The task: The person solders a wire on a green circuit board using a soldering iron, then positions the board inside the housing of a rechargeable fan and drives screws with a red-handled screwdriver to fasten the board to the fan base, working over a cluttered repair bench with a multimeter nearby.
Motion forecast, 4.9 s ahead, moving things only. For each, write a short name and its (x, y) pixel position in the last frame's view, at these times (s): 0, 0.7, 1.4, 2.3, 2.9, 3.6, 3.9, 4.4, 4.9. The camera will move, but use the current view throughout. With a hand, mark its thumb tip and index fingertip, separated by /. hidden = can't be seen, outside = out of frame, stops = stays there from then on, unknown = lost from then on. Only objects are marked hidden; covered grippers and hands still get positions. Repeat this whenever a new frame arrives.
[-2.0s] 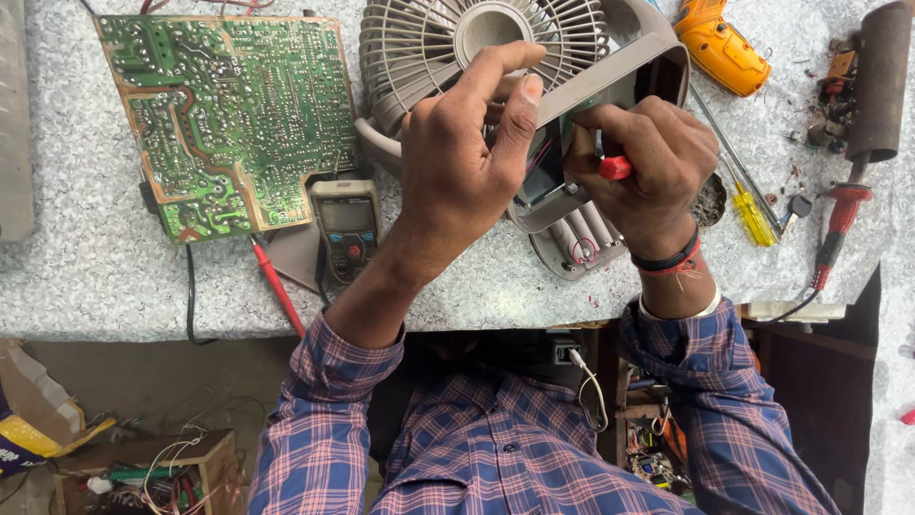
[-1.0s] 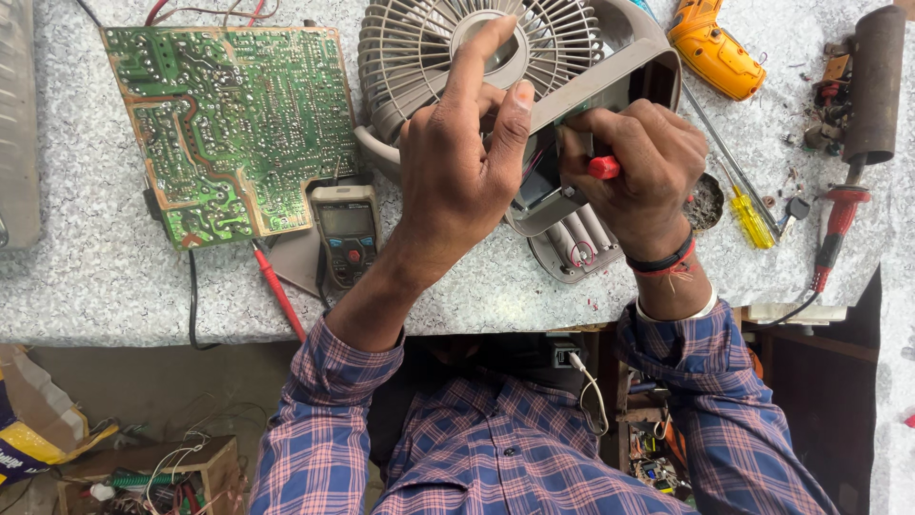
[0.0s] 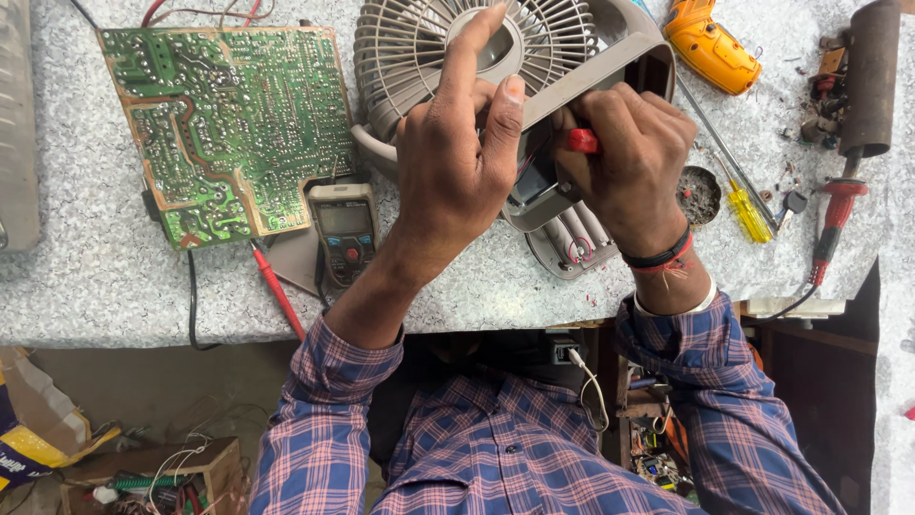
red-handled screwdriver: (578, 140) (576, 132) (581, 136) (593, 143) (731, 135) (660, 160) (650, 155) (645, 148) (642, 157)
left hand: (515, 84)/(492, 17) (515, 82)/(491, 16) (514, 82)/(493, 15) (517, 82)/(496, 21) (552, 136)/(531, 95) (554, 129)/(502, 124) (556, 129)/(507, 122) stops
right hand: (549, 133)/(590, 129) (558, 116)/(573, 114) (553, 113)/(577, 124) (558, 127)/(591, 131) (708, 145)/(804, 81) (625, 153)/(798, 124) (616, 151)/(741, 118) (602, 145)/(708, 132) (619, 152)/(702, 135)

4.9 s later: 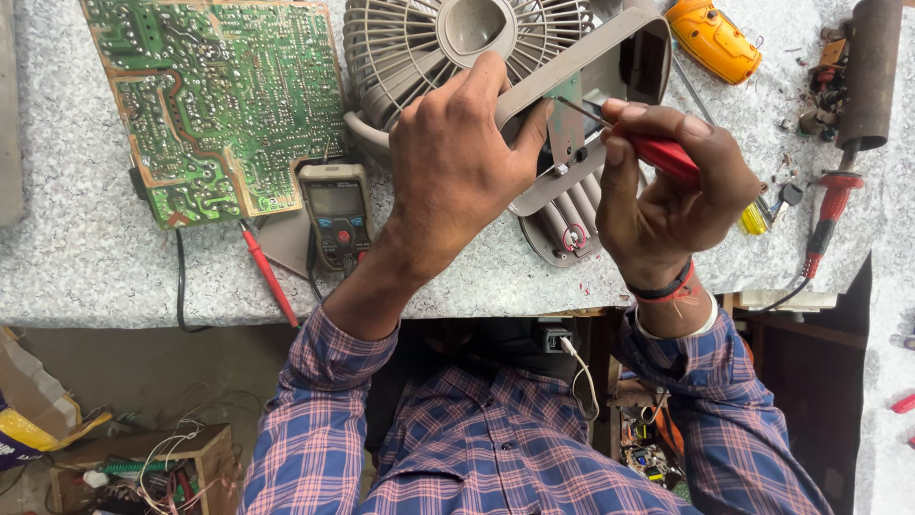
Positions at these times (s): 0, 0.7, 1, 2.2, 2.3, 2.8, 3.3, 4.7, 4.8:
red-handled screwdriver: (639, 143) (655, 121) (645, 128) (650, 126) (649, 122) (646, 127) (645, 123) (638, 120) (634, 117)
left hand: (552, 108)/(502, 100) (550, 107)/(502, 96) (550, 108)/(503, 98) (540, 119)/(500, 99) (533, 117)/(498, 100) (526, 124)/(515, 103) (527, 125)/(525, 82) (526, 123)/(527, 64) (524, 119)/(525, 64)
right hand: (616, 139)/(699, 120) (635, 126)/(766, 84) (629, 132)/(779, 83) (620, 119)/(787, 65) (619, 112)/(787, 66) (617, 124)/(801, 69) (611, 120)/(768, 57) (602, 118)/(776, 26) (596, 114)/(774, 24)

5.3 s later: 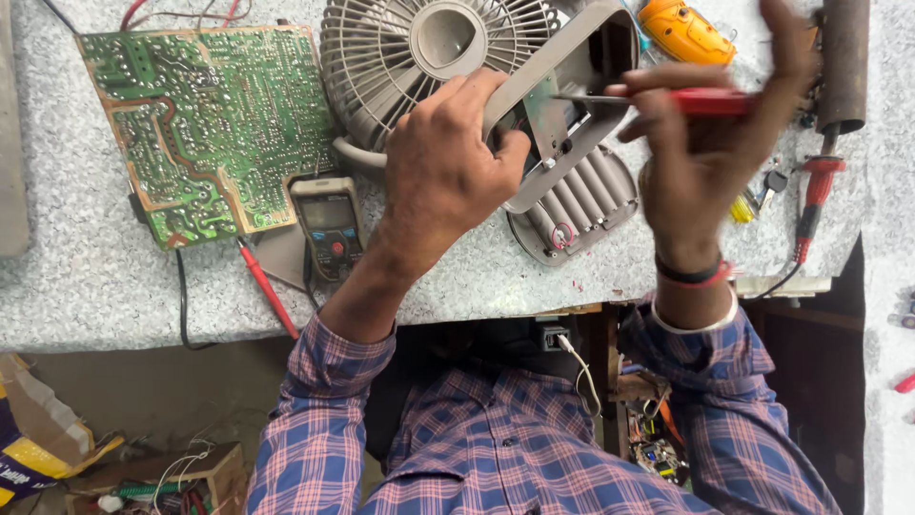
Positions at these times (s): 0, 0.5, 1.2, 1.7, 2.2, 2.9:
grey rechargeable fan: (483, 76) (481, 79) (477, 87) (480, 95) (485, 96) (472, 75)
red-handled screwdriver: (661, 100) (589, 133) (631, 138) (625, 141) (622, 134) (700, 138)
left hand: (505, 131)/(505, 85) (504, 136)/(500, 92) (484, 125)/(476, 104) (472, 133)/(470, 115) (492, 138)/(488, 117) (462, 108)/(462, 100)
right hand: (652, 84)/(769, 10) (527, 153)/(568, 123) (582, 133)/(584, 119) (551, 166)/(583, 144) (548, 168)/(596, 157) (628, 132)/(636, 112)

